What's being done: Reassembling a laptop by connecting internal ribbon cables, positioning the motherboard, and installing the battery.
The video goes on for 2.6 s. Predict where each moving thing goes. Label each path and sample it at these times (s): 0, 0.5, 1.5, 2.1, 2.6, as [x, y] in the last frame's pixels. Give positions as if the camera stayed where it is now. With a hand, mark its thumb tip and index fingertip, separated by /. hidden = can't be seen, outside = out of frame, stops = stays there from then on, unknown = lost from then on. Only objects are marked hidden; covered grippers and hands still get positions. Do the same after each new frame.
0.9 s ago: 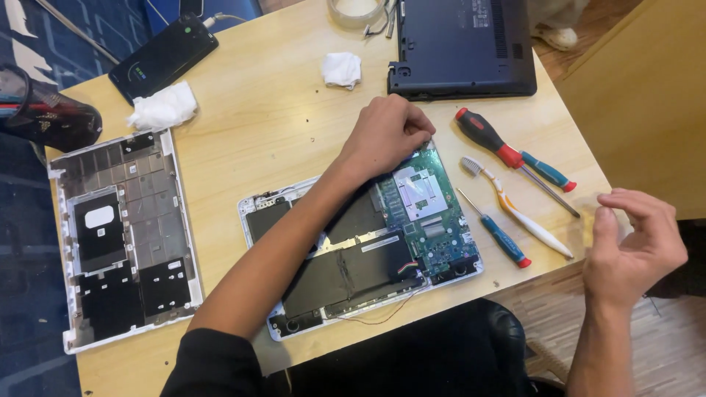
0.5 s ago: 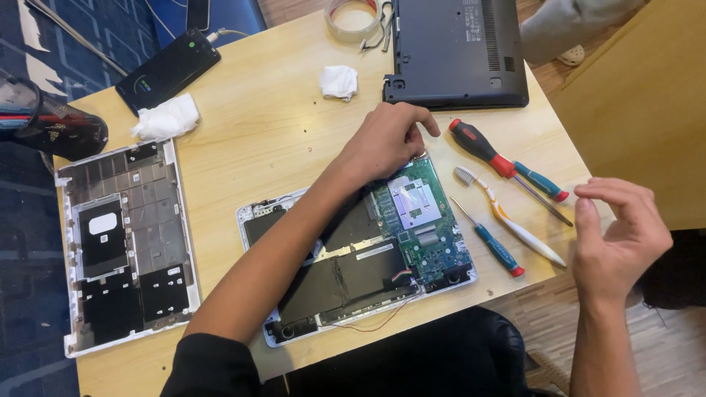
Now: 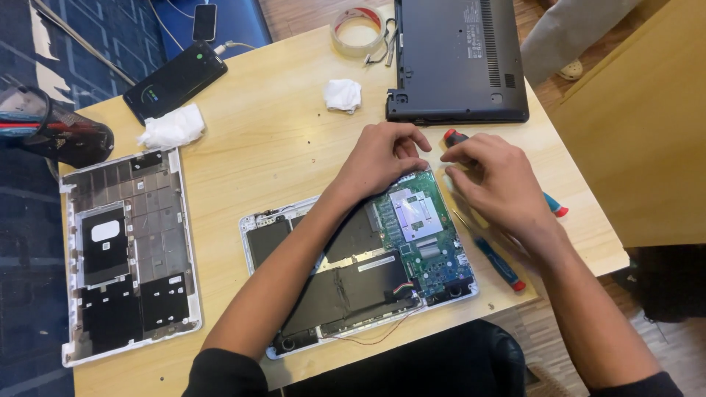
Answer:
thin white antenna wire: [452, 168] [440, 168] [551, 237] [632, 265] [629, 263]
left hand: [424, 169]/[428, 152] [405, 175]/[407, 171] [407, 163]/[402, 174] [390, 172]/[396, 182] [396, 171]/[407, 178]
right hand: [451, 172]/[447, 159] [437, 167]/[428, 164] [564, 241]/[562, 239] [555, 264]/[559, 259] [546, 270]/[547, 266]

